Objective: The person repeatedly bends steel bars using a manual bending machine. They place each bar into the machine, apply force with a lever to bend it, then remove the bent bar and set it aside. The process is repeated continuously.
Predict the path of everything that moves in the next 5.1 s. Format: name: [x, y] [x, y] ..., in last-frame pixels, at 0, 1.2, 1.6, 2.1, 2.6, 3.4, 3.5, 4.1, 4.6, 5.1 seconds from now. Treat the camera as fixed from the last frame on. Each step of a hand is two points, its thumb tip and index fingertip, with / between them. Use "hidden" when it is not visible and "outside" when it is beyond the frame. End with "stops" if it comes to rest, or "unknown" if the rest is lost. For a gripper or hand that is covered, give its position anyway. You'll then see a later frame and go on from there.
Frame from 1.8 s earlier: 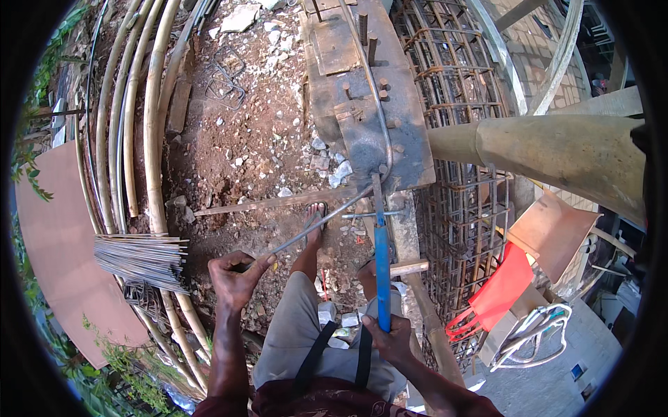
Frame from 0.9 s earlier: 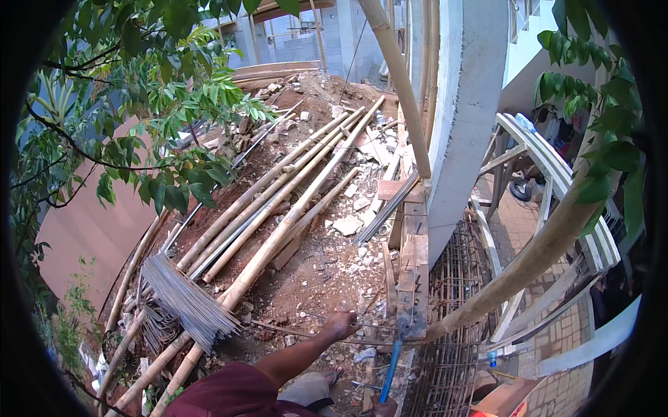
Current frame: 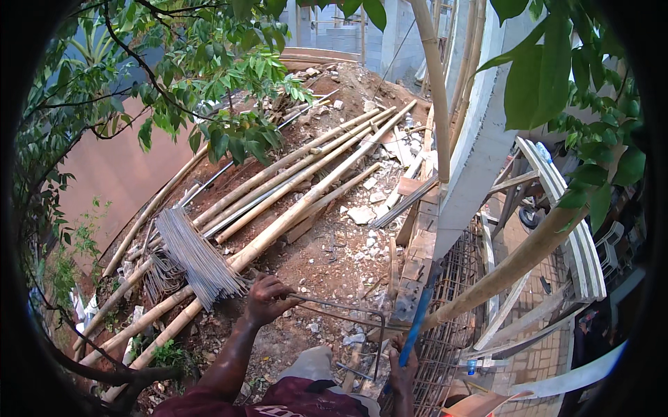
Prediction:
blue-handled bending lever: [417, 318] [397, 284] [408, 305] [400, 324] [389, 312] [418, 340] [417, 345] [409, 361] [422, 348] [421, 348]
thin steel bar: [371, 311] [360, 282] [368, 273] [372, 263] [371, 248] [411, 295] [411, 298] [410, 300] [408, 296] [409, 294]
left hand: [300, 301]/[292, 293] [358, 271]/[361, 266] [348, 268]/[346, 265] [347, 262]/[339, 263] [342, 242]/[338, 242] [388, 287]/[385, 286] [391, 290]/[387, 288] [389, 291]/[380, 289] stops
right hand: [394, 350]/[401, 338] [365, 319]/[366, 322] [377, 319]/[376, 322] [375, 329]/[379, 325] [363, 322]/[371, 318] [390, 357]/[398, 353] [390, 360]/[398, 356] [401, 380]/[403, 384] [438, 363]/[441, 372] [435, 365]/[440, 377]

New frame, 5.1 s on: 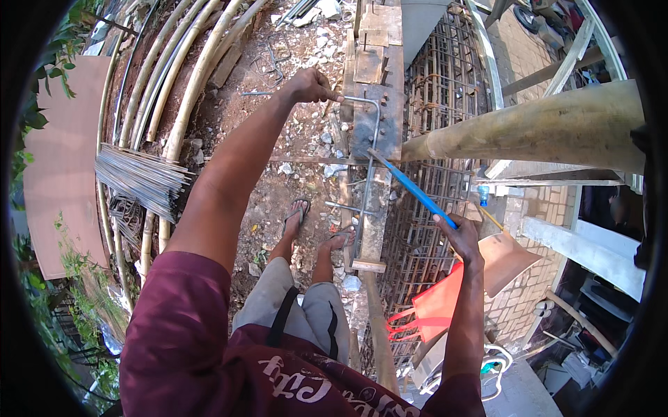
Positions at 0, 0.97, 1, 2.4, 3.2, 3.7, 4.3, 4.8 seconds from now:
blue-handled bending lever: [414, 190] [380, 215] [382, 214] [320, 194] [336, 215] [334, 208] [373, 270] [375, 252]
thin steel bar: [377, 106] [380, 115] [380, 115] [378, 113] [375, 106] [382, 112] [352, 64] [379, 64]
left hand: [343, 100]/[326, 100] [341, 103]/[319, 105] [342, 103]/[319, 105] [336, 98]/[322, 101] [326, 130]/[335, 97] [332, 150]/[333, 144] [332, 92]/[345, 105] [350, 90]/[361, 105]
right hand: [437, 220]/[446, 234] [376, 254]/[380, 275] [379, 256]/[384, 277] [277, 239]/[278, 250] [280, 227]/[275, 238] [298, 236]/[297, 251] [323, 291]/[320, 306] [328, 292]/[326, 304]

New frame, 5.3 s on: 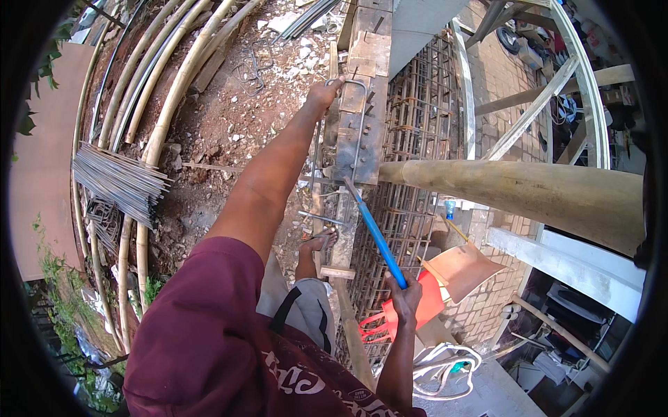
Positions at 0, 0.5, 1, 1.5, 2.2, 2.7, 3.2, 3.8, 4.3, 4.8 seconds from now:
blue-handled bending lever: [376, 235] [399, 204] [392, 210] [390, 210] [343, 225] [351, 226] [337, 225] [300, 213] [291, 198] [291, 202]
thin steel bar: [363, 104] [359, 108] [359, 111] [359, 110] [365, 114] [361, 111] [353, 112] [350, 115] [349, 109] [353, 115]
left hand: [345, 79]/[335, 95] [342, 76]/[331, 92] [344, 75]/[334, 92] [348, 73]/[336, 87] [352, 69]/[340, 78] [350, 71]/[335, 82] [347, 71]/[330, 82] stops
right hand: [388, 274]/[394, 282] [428, 228]/[444, 233] [415, 238]/[430, 247] [412, 240]/[424, 250] [342, 255]/[343, 278] [349, 270]/[355, 285] [335, 276]/[341, 286] [279, 258]/[278, 265] [261, 241]/[260, 253] [256, 232]/[254, 246]

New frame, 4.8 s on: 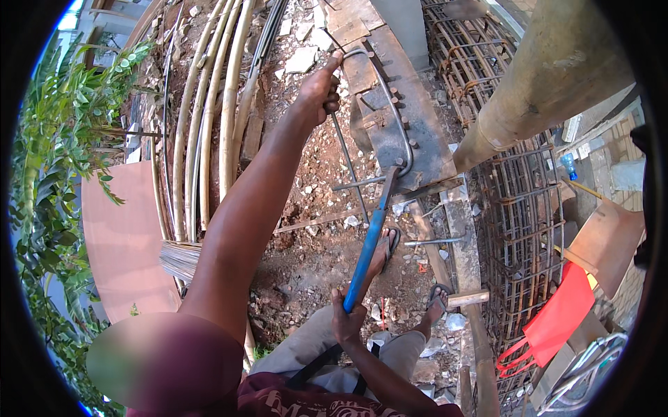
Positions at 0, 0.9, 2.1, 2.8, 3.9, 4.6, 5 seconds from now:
blue-handled bending lever: [371, 242] [453, 168] [497, 223] [499, 210] [446, 254] [369, 254] [355, 238]
thin steel bar: [388, 99] [337, 117] [368, 127] [365, 121] [370, 118] [363, 112] [366, 119]
left hand: [341, 55]/[335, 80] [248, 148]/[266, 137] [317, 141]/[309, 155] [318, 137]/[308, 151] [315, 137]/[305, 155] [293, 140]/[290, 159] [303, 142]/[304, 155]
right hand: [334, 291]/[336, 308] [404, 237]/[418, 227] [525, 278]/[533, 286] [543, 252]/[561, 261] [444, 325]/[452, 338] [338, 317]/[345, 333] [312, 287]/[316, 306]

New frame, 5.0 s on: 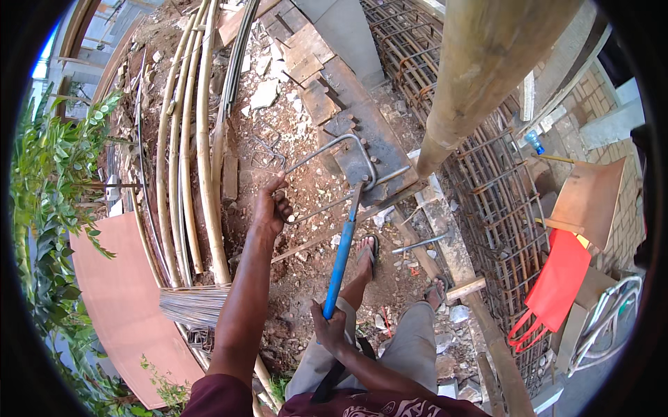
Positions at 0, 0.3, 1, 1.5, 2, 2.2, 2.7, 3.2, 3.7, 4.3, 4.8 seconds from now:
blue-handled bending lever: [342, 253] [409, 290] [433, 281] [420, 256] [436, 252] [447, 231] [472, 193] [469, 202] [430, 248] [435, 248] [393, 260]
thin steel bar: [332, 144] [315, 179] [322, 124] [351, 135] [368, 135] [364, 131] [360, 129] [363, 128] [372, 122] [372, 119] [353, 132]
left hand: [279, 175]/[282, 187] [252, 195]/[257, 210] [288, 103]/[276, 106] [295, 117]/[304, 125] [315, 95]/[314, 115] [310, 92]/[310, 109] [305, 87]/[302, 107] [307, 86]/[302, 107] [308, 81]/[311, 95] [310, 84]/[312, 103] [298, 88]/[294, 106]
right hand: [312, 306]/[320, 323] [400, 336]/[407, 344] [381, 338]/[384, 359] [375, 322]/[378, 340] [420, 323]/[432, 334] [480, 284]/[495, 296] [528, 205]/[551, 200] [518, 222]/[543, 224] [450, 277]/[469, 301] [448, 304]/[463, 317] [404, 330]/[409, 335]

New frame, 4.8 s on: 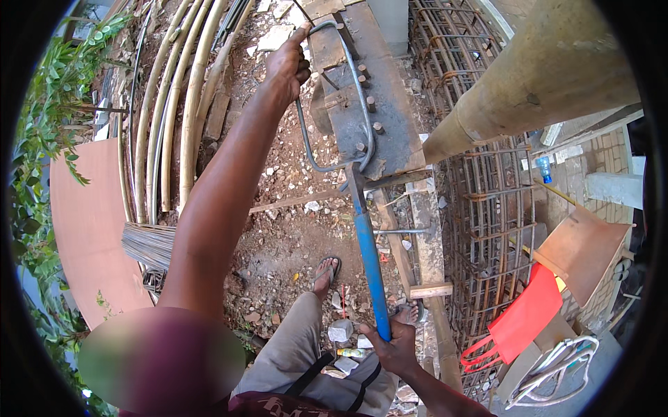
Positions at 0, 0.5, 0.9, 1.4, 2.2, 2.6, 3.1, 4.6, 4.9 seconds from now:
blue-handled bending lever: [367, 248] [328, 224] [442, 280] [374, 274] [407, 308] [452, 327] [447, 320] [477, 183] [469, 190]
thin steel bar: [360, 92] [364, 89] [290, 70] hidden hidden hidden hidden hidden hidden
thin steel bar: hidden hidden hidden hidden [270, 64] [391, 138] [403, 150] [396, 162] [397, 155]
left hand: [309, 27]/[299, 47] [311, 27]/[310, 48] [202, 60]/[216, 64] [220, 30]/[223, 40] [248, 113]/[284, 83] [428, 264]/[425, 246] [434, 297]/[427, 278] [414, 298]/[408, 288] [409, 298]/[410, 296]
right hand: [360, 329]/[364, 334] [280, 270]/[286, 288] [396, 329]/[397, 344] [333, 331]/[336, 340] [374, 359]/[381, 369] [425, 366]/[430, 375] [426, 360]/[433, 367] [520, 216]/[537, 223] [508, 225]/[525, 238]

